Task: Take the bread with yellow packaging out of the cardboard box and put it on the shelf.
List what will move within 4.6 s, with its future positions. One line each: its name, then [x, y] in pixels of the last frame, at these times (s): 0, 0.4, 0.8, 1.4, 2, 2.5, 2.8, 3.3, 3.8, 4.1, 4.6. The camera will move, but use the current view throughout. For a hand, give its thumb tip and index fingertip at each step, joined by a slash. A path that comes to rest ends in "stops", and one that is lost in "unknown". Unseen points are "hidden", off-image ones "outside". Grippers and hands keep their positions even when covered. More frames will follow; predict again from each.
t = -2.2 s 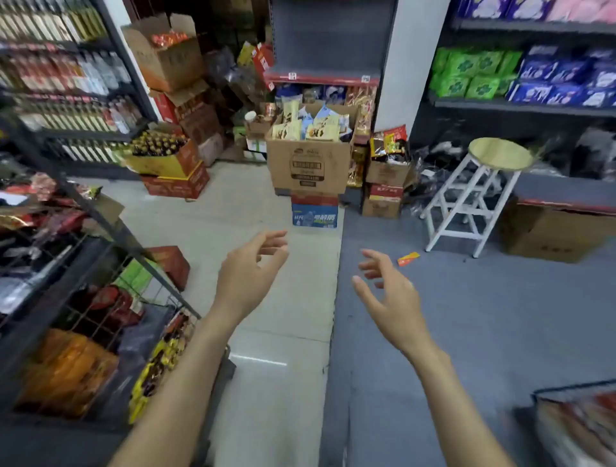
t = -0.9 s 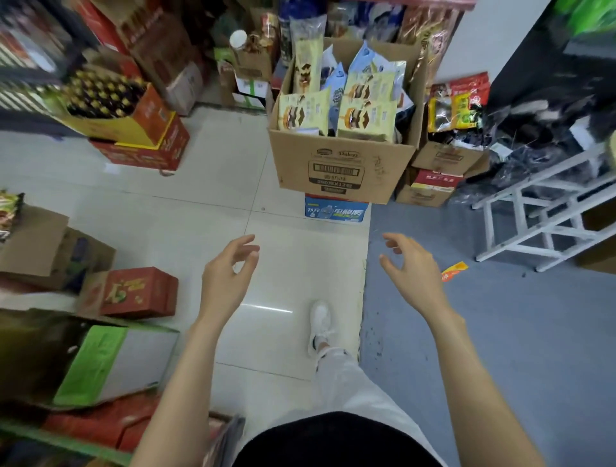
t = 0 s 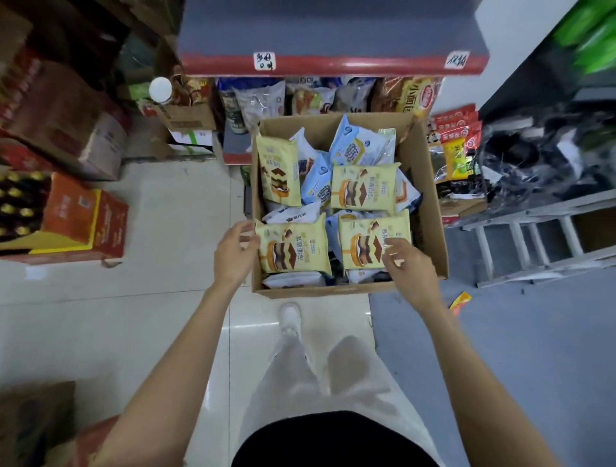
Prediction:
yellow mousse bread pack: [278, 170] [278, 170] [278, 170] [278, 170] [287, 180] [285, 183] [288, 173] [284, 118] [268, 56] [236, 19] outside
yellow mousse bread pack: [365, 188] [365, 188] [365, 188] [365, 188] [363, 183] [363, 173] [370, 165] [392, 122] [390, 28] [362, 27] outside
left hand: [255, 235]/[252, 221] [260, 211]/[242, 197] [261, 198]/[248, 184] [279, 185]/[256, 160] [288, 172]/[284, 149] [270, 181]/[288, 155] [286, 164]/[289, 146] [271, 119]/[255, 109] [246, 67]/[226, 38] [215, 13]/outside outside
right hand: [385, 254]/[384, 243] [418, 216]/[428, 201] [424, 202]/[437, 182] [398, 182]/[411, 164] [368, 193]/[387, 189] [367, 182]/[385, 177] [374, 175]/[392, 167] [404, 128]/[415, 114] [410, 26]/outside outside outside

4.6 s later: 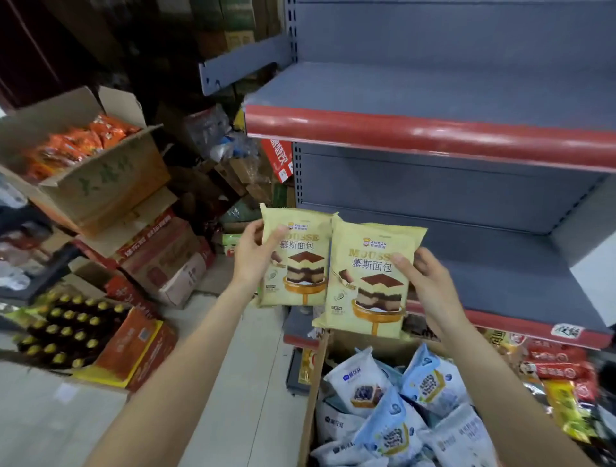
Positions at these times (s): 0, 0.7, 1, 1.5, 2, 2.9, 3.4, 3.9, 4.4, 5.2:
yellow mousse bread pack: [295, 257] [310, 186] [308, 187] [306, 204] stops
yellow mousse bread pack: [371, 277] [347, 198] [334, 201] [346, 202] stops
yellow mousse bread pack: outside outside outside outside outside outside outside [324, 354] [312, 209] [294, 197]
yellow mousse bread pack: outside outside outside outside outside outside outside [461, 387] [393, 231] [324, 223]
left hand: [284, 224]/[273, 223] [301, 175]/[301, 173] [302, 174]/[289, 172] [304, 221]/[310, 220] [362, 393]/[360, 372] outside outside/[342, 454] [315, 367]/[299, 350] [306, 219]/[293, 209] [303, 221]/[294, 207]
right hand: [393, 255]/[393, 247] [360, 187]/[363, 187] [348, 187]/[352, 186] [359, 235]/[366, 222] [414, 404]/[410, 391] outside outside [486, 401]/[492, 386] [409, 240]/[425, 235] [339, 209]/[360, 201]

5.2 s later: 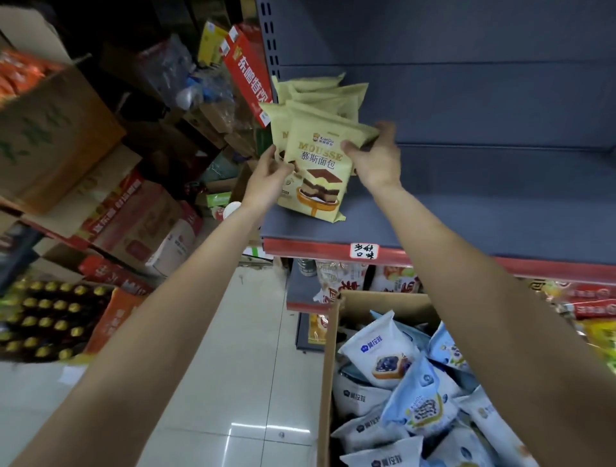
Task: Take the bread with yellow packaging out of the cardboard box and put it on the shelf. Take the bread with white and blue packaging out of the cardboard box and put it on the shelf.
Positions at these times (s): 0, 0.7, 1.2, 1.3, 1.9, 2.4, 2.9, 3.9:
yellow mousse bread pack: [275, 130] [351, 192] [351, 192] [351, 192] hidden hidden hidden hidden
yellow mousse bread pack: [322, 164] [311, 166] [313, 172] stops
light blue toast bread pack: [422, 400] [422, 400] [422, 400] [422, 400] [432, 396] [439, 399] [468, 403] hidden
white blueberry sandwich pack: [501, 428] [501, 428] [501, 428] [501, 428] [511, 420] [523, 424] outside hidden
left hand: [292, 164]/[278, 146] [306, 187]/[268, 155] [389, 311]/[392, 299] [402, 350]/[401, 326] [425, 406]/[400, 354] [426, 416]/[409, 376] [448, 408]/[427, 376] unknown
right hand: [342, 140]/[371, 126] [362, 204]/[380, 162] [457, 348]/[451, 336] [475, 383]/[469, 367] [512, 426]/[529, 380] [524, 431]/[529, 396] outside unknown

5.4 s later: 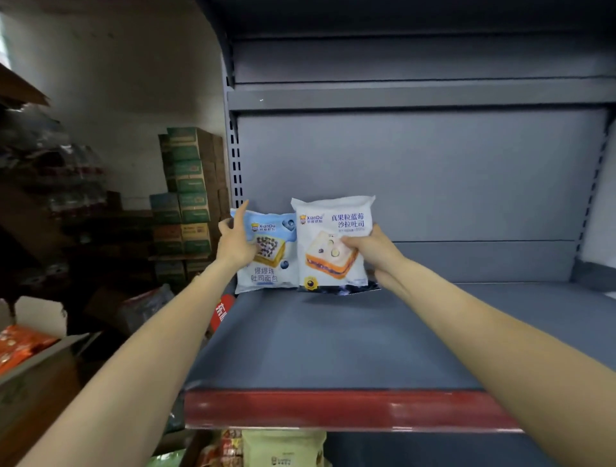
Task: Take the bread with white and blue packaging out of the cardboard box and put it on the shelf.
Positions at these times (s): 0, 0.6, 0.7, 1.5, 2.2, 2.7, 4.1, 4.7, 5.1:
light blue toast bread pack: [266, 250] [276, 220] [274, 219] [274, 226] stops
white blueberry sandwich pack: [333, 245] [292, 268] [285, 265] [280, 241] stops
white blueberry sandwich pack: hidden hidden hidden hidden hidden hidden outside [273, 293] [279, 260]
white blueberry sandwich pack: hidden hidden hidden hidden hidden hidden outside [473, 317] [361, 262]
left hand: [253, 246]/[244, 202] [250, 219]/[244, 206] [251, 216]/[245, 206] outside outside unknown
right hand: [341, 242]/[341, 229] [303, 265]/[299, 253] [293, 263]/[299, 252] outside outside unknown

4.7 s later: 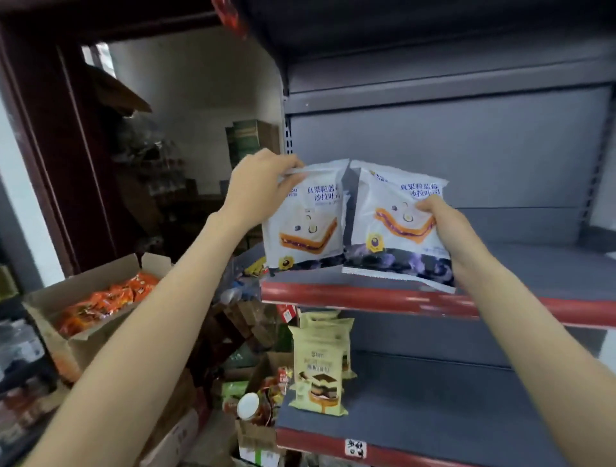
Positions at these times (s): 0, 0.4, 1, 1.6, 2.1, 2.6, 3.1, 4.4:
white blueberry sandwich pack: [306, 218] [316, 215] [298, 205] [291, 203] hidden hidden hidden hidden
white blueberry sandwich pack: [401, 226] [366, 213] [317, 239] [311, 238] [318, 198] stops
left hand: [301, 168]/[299, 165] [316, 178]/[315, 180] [306, 221]/[294, 210] [306, 227]/[288, 204] [391, 393]/[394, 395] outside outside outside
right hand: [414, 201]/[402, 211] [383, 200]/[387, 198] [329, 223]/[345, 226] [327, 225]/[351, 206] [437, 461]/[429, 449] outside outside outside

